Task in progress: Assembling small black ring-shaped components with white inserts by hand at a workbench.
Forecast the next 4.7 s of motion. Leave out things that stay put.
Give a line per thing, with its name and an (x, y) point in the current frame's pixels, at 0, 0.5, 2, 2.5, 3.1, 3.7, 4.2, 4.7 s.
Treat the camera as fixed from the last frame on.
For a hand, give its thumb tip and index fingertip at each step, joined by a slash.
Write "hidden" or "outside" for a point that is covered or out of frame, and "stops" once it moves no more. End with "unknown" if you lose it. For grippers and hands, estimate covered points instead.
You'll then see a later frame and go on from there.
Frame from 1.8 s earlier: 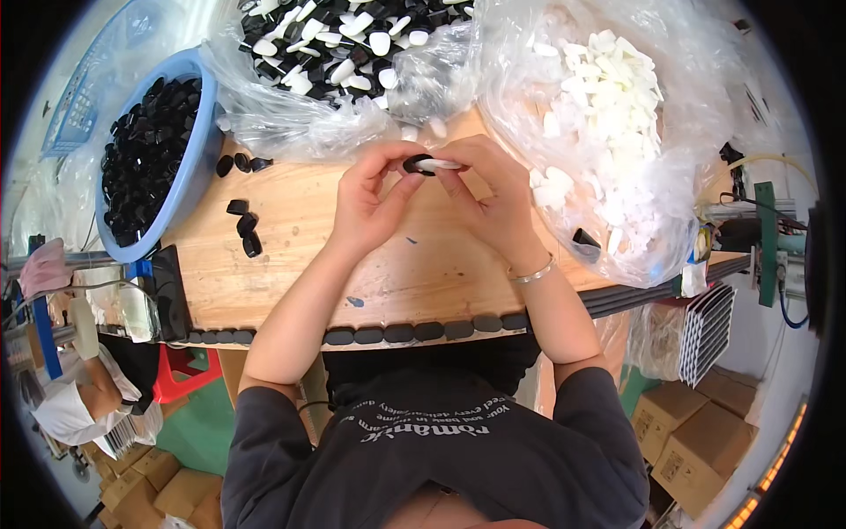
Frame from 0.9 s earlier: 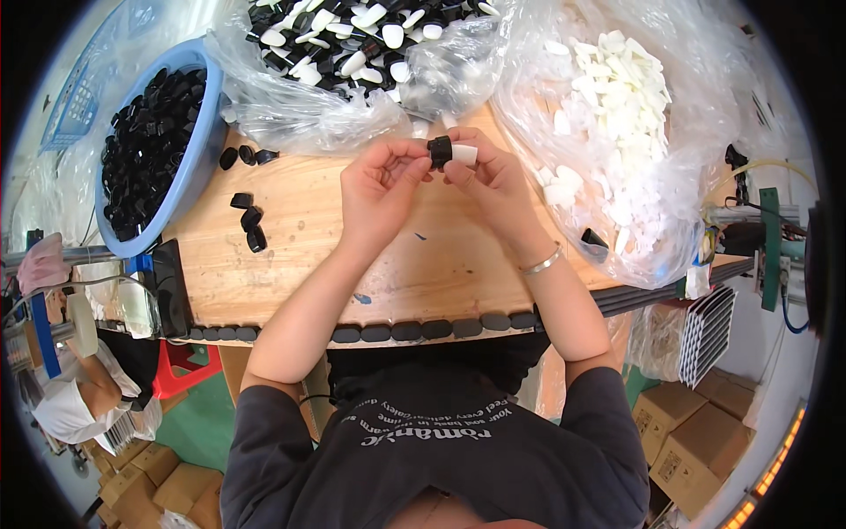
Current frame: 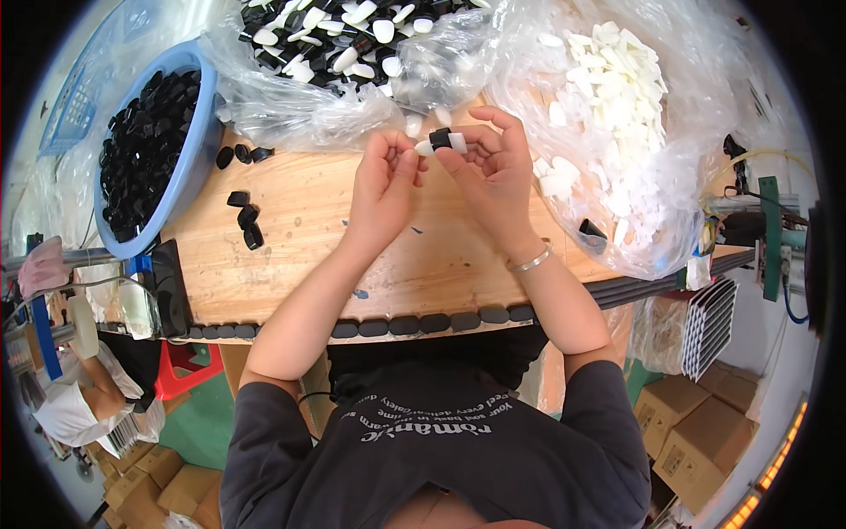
black oval ring: (440, 139) (439, 146) (438, 167) (442, 167) (438, 172) (439, 167) (431, 157) (439, 172)
long white insert: (440, 144) (447, 147) (424, 175) (439, 166) (434, 170) (435, 165) (430, 157) (438, 171)
left hand: (414, 151)/(416, 145) (426, 163)/(428, 159) (423, 180)/(424, 176) (425, 176)/(431, 169) (416, 176)/(426, 164) (429, 185)/(435, 166) (424, 173)/(423, 138) (437, 189)/(443, 151)
right hand: (443, 152)/(467, 116) (441, 165)/(469, 129) (442, 179)/(447, 162) (443, 181)/(447, 168) (438, 185)/(446, 173) (438, 179)/(446, 166) (440, 179)/(456, 157) (599, 200)/(599, 192)

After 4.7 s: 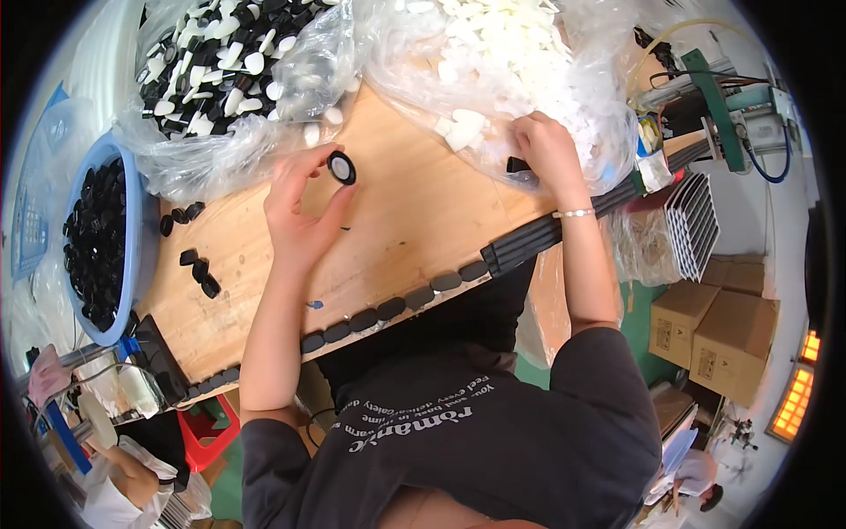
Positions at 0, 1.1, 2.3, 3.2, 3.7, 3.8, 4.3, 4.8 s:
black oval ring: (341, 168) (331, 171) (331, 173) (306, 153) (321, 154) (316, 154) (315, 157) (330, 167)
long white insert: (340, 168) hidden hidden (303, 154) (316, 155) (313, 155) hidden hidden
small translucent oval liner: hidden (330, 173) (331, 169) (304, 152) (319, 155) (315, 154) hidden hidden
left hand: (347, 184)/(335, 148) (345, 184)/(320, 162) (335, 181)/(316, 159) (321, 166)/(293, 141) (332, 169)/(309, 139) (330, 168)/(305, 138) (324, 169)/(304, 141) (333, 177)/(320, 147)
right hand: (523, 138)/(521, 130) (345, 175)/(345, 169) (331, 176)/(318, 161) (445, 50)/(447, 44) (466, 66)/(468, 62) (454, 55)/(454, 54) (316, 151)/(316, 146) (324, 157)/(324, 165)

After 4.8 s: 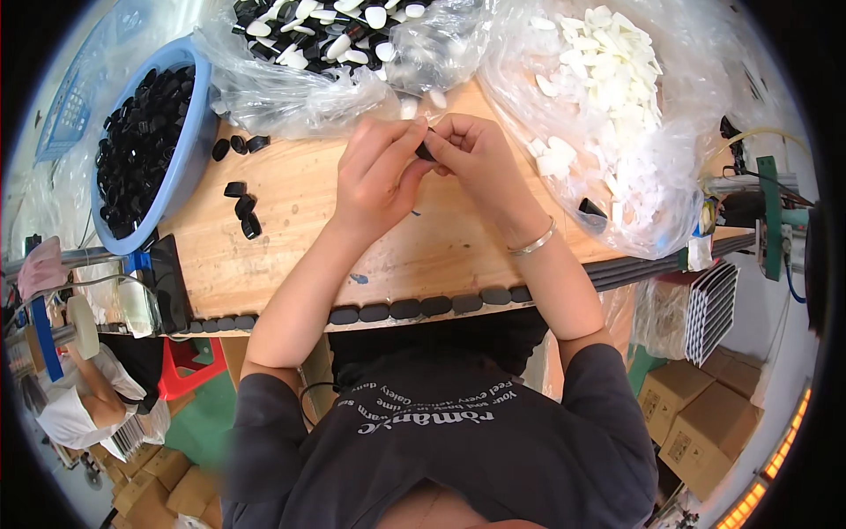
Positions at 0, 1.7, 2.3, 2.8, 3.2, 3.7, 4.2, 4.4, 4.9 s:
black oval ring: (258, 143) (258, 143) (333, 143) (397, 149) (403, 146) (387, 143) stops
long white insert: hidden hidden hidden (483, 78) (423, 132) (411, 144) (420, 141) (425, 134) (429, 138)
left hand: (423, 158)/(426, 125) (303, 182)/(291, 150) (341, 165)/(329, 129) (395, 155)/(395, 138) (413, 159)/(412, 134) (398, 159)/(397, 133) (398, 153)/(393, 124) stops
right hand: (422, 136)/(419, 143) outside (612, 97)/(617, 85) (483, 85)/(480, 66) (433, 136)/(423, 124) (415, 151)/(403, 142) (416, 150)/(407, 138) (417, 148)/(410, 134) (412, 148)/(401, 131)

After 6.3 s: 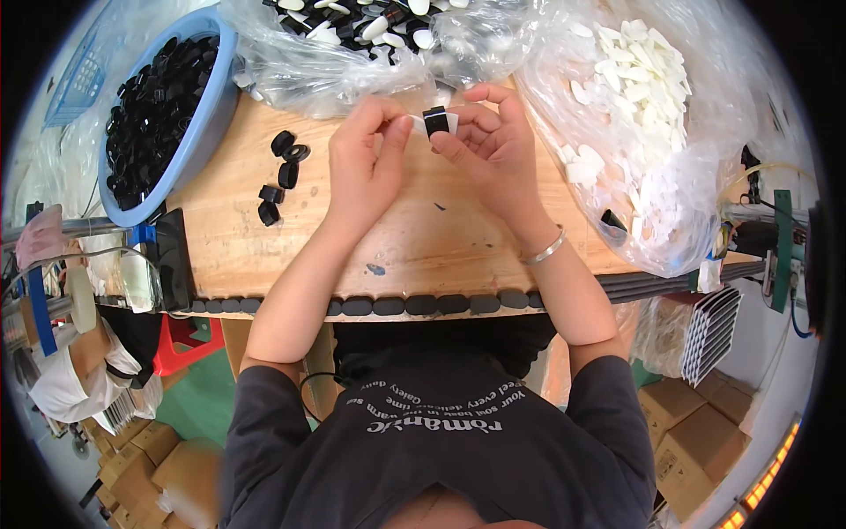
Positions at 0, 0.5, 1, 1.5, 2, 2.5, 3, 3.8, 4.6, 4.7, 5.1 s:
black oval ring: (435, 122) (433, 123) (438, 124) (433, 133) (433, 135) (436, 132) (432, 140) (435, 135) (436, 136) (440, 133) (444, 125)
long white insert: (435, 123) (438, 125) (433, 128) (424, 134) (418, 136) (426, 140) (429, 138) (434, 135) (412, 137) stops
left hand: (410, 121)/(408, 127) (418, 133)/(420, 131) (419, 135)/(424, 133) (420, 140)/(422, 133) (413, 143)/(414, 130) (419, 146)/(424, 134) (413, 144)/(423, 132) (421, 150)/(426, 114) (414, 140)/(419, 130) (413, 139)/(418, 128) (419, 145)/(421, 133)
right hand: (435, 142)/(461, 95) (437, 143)/(456, 114) (440, 142)/(450, 120) (442, 142)/(447, 129) (436, 149)/(446, 138) (438, 147)/(444, 132) (440, 155)/(447, 143) (434, 154)/(454, 133) (438, 153)/(448, 143) (439, 150)/(448, 139) (439, 147)/(437, 130)

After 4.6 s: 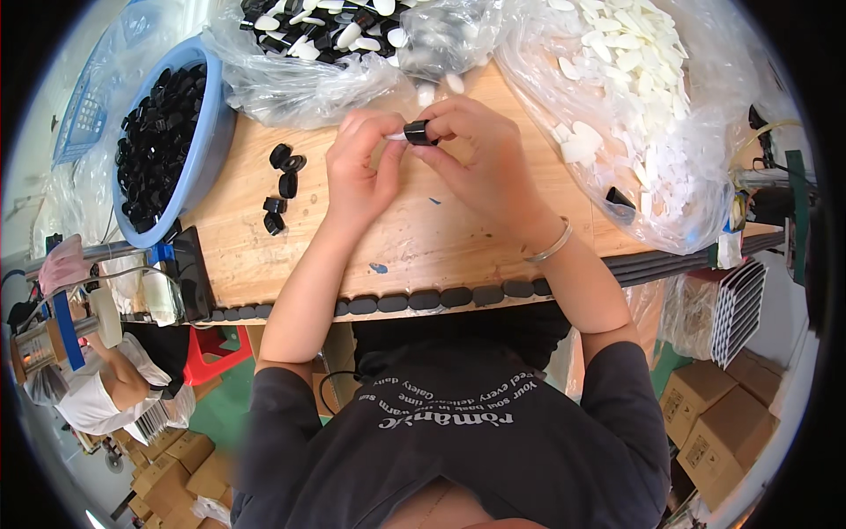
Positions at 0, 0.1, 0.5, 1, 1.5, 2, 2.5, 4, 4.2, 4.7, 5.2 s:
left hand: (400, 139)/(401, 128) (399, 137)/(400, 127) (405, 143)/(406, 131) (407, 141)/(408, 145) (404, 139)/(406, 142) (413, 146)/(406, 121) (405, 147)/(410, 108) (421, 143)/(391, 111) (419, 145)/(399, 114) stops
right hand: (422, 148)/(430, 137) (423, 145)/(429, 133) (425, 142)/(421, 126) (421, 152)/(420, 135) (418, 151)/(418, 134) (420, 146)/(423, 130) (411, 154)/(418, 135) (429, 120)/(441, 108) (427, 125)/(442, 120) (422, 140)/(430, 139) (429, 150)/(432, 114)

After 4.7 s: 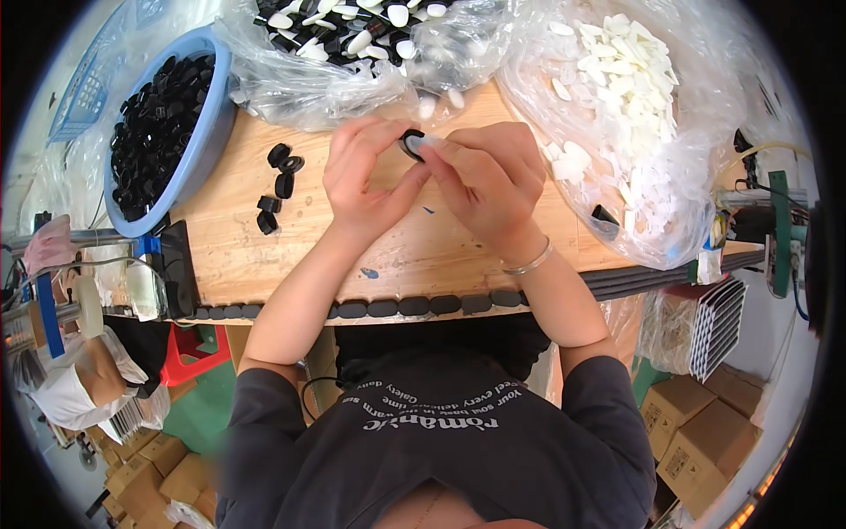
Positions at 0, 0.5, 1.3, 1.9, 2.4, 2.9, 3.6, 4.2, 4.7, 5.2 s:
black oval ring: (412, 144) (415, 145) (423, 151) (418, 135) (428, 148) (426, 145) (423, 148) (426, 142) (446, 130) hidden
small translucent oval liner: hidden hidden hidden hidden hidden (477, 99) (427, 145) (433, 139) hidden hidden
left hand: (416, 158)/(406, 125) (418, 158)/(404, 123) (428, 164)/(421, 131) (420, 154)/(417, 119) (429, 163)/(421, 128) (433, 165)/(424, 126) (423, 163)/(421, 125) (424, 158)/(423, 119) (405, 148)/(402, 150) (306, 166)/(295, 155)
right hand: (425, 149)/(434, 148) (431, 159)/(437, 125) (420, 153)/(413, 142) (419, 138)/(413, 135) (574, 66)/(576, 63) (490, 89)/(489, 85) (426, 141)/(426, 145) (426, 145)/(424, 131) (449, 139)/(443, 126) outside

